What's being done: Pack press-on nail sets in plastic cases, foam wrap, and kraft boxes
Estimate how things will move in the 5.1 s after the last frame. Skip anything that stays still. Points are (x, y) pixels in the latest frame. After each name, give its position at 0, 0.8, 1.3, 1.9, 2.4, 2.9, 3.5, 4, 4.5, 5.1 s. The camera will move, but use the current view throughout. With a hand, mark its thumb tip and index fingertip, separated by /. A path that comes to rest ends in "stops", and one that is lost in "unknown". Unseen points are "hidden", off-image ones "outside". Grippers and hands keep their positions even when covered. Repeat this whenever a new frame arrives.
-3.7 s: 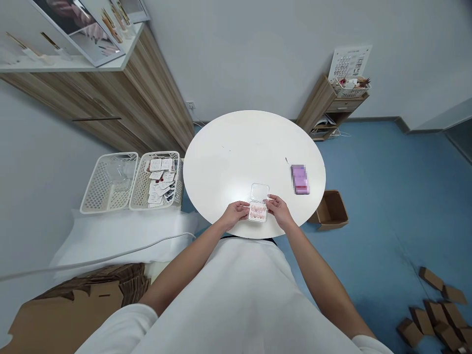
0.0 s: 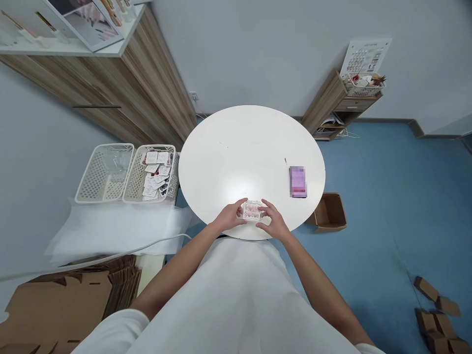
clear plastic case of pink press-on nails: (252, 210) (240, 202) (203, 186) (196, 177) stops
white foam wrap sheet: (118, 230) (118, 230) (118, 230) (118, 230) (118, 230) (118, 230) (118, 230) (109, 232) (104, 236) (97, 238)
left hand: (247, 223)/(249, 201) (235, 213)/(234, 193) (197, 195)/(196, 178) (192, 189)/(188, 175) (197, 210)/(199, 202) (207, 255)/(202, 244) (161, 257)/(160, 258) (156, 249)/(149, 249) (147, 249)/(147, 250) (137, 248)/(139, 248)
right hand: (258, 226)/(258, 210) (248, 211)/(244, 200) (210, 193)/(205, 183) (203, 189)/(201, 177) (225, 211)/(224, 202) (227, 225)/(222, 221) (183, 241)/(183, 231) (163, 230)/(172, 216) (145, 226)/(152, 224) (123, 217)/(133, 200)

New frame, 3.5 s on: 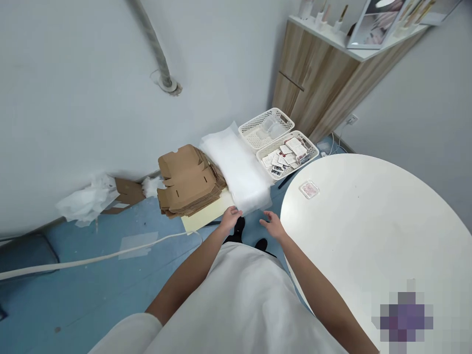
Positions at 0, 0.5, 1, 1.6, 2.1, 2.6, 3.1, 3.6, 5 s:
white foam wrap sheet: (237, 167) (233, 161) (230, 160) (234, 163) (255, 181) (325, 237) (341, 250) (338, 250) (341, 255)
left hand: (243, 211)/(237, 207) (242, 201)/(238, 194) (240, 195)/(235, 193) (242, 191)/(238, 190) (255, 198)/(245, 191) (319, 235)/(313, 213) (330, 238)/(335, 223) (331, 238)/(334, 220) (303, 257)/(316, 246)
right hand: (262, 219)/(264, 212) (254, 195)/(264, 191) (252, 181)/(254, 183) (268, 174)/(276, 167) (309, 201)/(305, 194) (367, 307)/(361, 295) (341, 316)/(339, 302) (326, 309)/(334, 300) (322, 286)/(335, 279)

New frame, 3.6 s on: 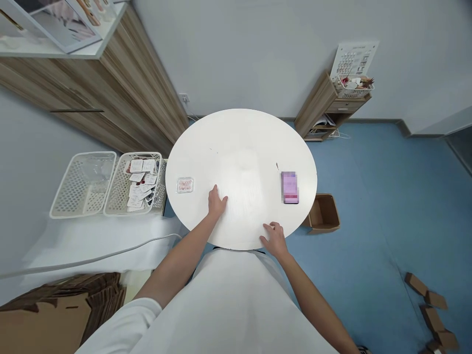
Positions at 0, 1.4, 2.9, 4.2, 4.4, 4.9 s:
clear plastic case of pink press-on nails: (185, 185) (185, 185) (186, 186) (244, 214) stops
left hand: (227, 198)/(218, 185) (229, 230)/(229, 212) (180, 195)/(183, 188) (237, 222)/(241, 215) (237, 224)/(239, 216) (235, 240)/(235, 228)
right hand: (264, 237)/(265, 225) (252, 228)/(255, 214) (193, 193)/(194, 179) (255, 221)/(251, 207) (254, 221)/(250, 207) (261, 240)/(258, 231)

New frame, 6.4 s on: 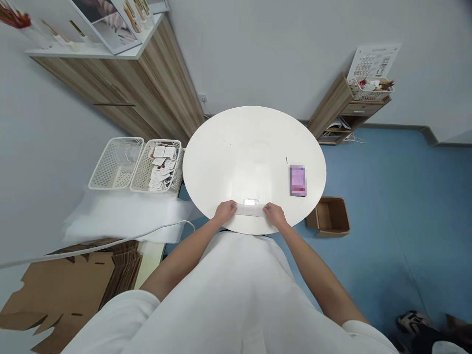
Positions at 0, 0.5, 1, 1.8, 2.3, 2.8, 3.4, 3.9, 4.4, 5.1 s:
white foam wrap sheet: (251, 182) (252, 182) (252, 181) (250, 192) (252, 190) (251, 184) (251, 182) (252, 181) (251, 186) (251, 197)
left hand: (235, 208)/(237, 207) (234, 207)/(236, 198) (245, 217)/(249, 211) (246, 227)/(250, 219) (247, 215)/(249, 212) (244, 206)/(246, 201) (238, 197)/(237, 195) (245, 203)/(247, 195) (244, 210)/(249, 201) (245, 220)/(249, 211)
right hand: (266, 210)/(265, 211) (266, 211)/(265, 210) (264, 212)/(263, 201) (257, 227)/(255, 220) (257, 213)/(255, 209) (259, 206)/(258, 203) (266, 199)/(266, 196) (263, 204)/(259, 199) (259, 212)/(256, 203) (258, 222)/(257, 213)

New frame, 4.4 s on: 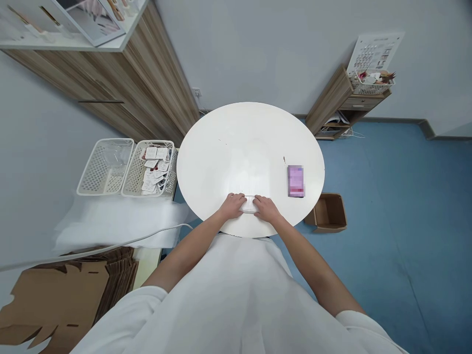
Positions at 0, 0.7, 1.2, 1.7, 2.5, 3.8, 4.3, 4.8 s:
white foam wrap sheet: (249, 187) (248, 199) (247, 190) (248, 193) (247, 204) (251, 199) (251, 199) (249, 203)
left hand: (242, 213)/(247, 203) (242, 224)/(247, 214) (239, 202)/(238, 196) (233, 199)/(230, 190) (241, 225)/(245, 214) (234, 199)/(234, 191) (247, 217)/(252, 202) (248, 226)/(254, 210)
right hand: (257, 214)/(254, 205) (256, 225)/(255, 216) (258, 200)/(258, 200) (268, 200)/(270, 191) (252, 225)/(252, 215) (272, 198)/(279, 192) (264, 209)/(274, 205) (262, 204)/(263, 201)

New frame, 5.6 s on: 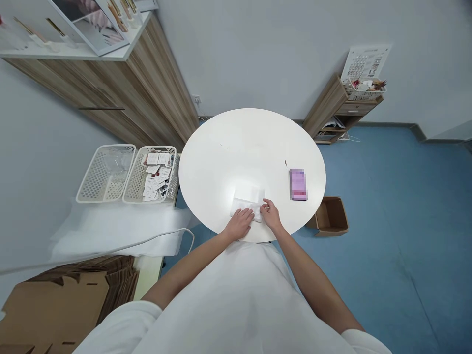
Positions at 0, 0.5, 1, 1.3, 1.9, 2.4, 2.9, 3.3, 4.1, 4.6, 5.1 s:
left hand: (249, 228)/(257, 216) (246, 222)/(237, 208) (239, 203)/(226, 206) (252, 206)/(250, 204) (262, 218)/(257, 206) (249, 217)/(251, 203) (242, 225)/(251, 213) (246, 218)/(249, 211) (246, 201)/(242, 200) (240, 204)/(235, 200) (244, 203)/(243, 199)
right hand: (262, 208)/(263, 200) (256, 214)/(251, 203) (255, 211)/(251, 200) (255, 210)/(250, 201) (255, 197)/(254, 194) (257, 205)/(252, 201) (253, 224)/(245, 210) (251, 218)/(247, 215) (254, 207)/(255, 199) (259, 213)/(264, 207) (254, 205)/(254, 203)

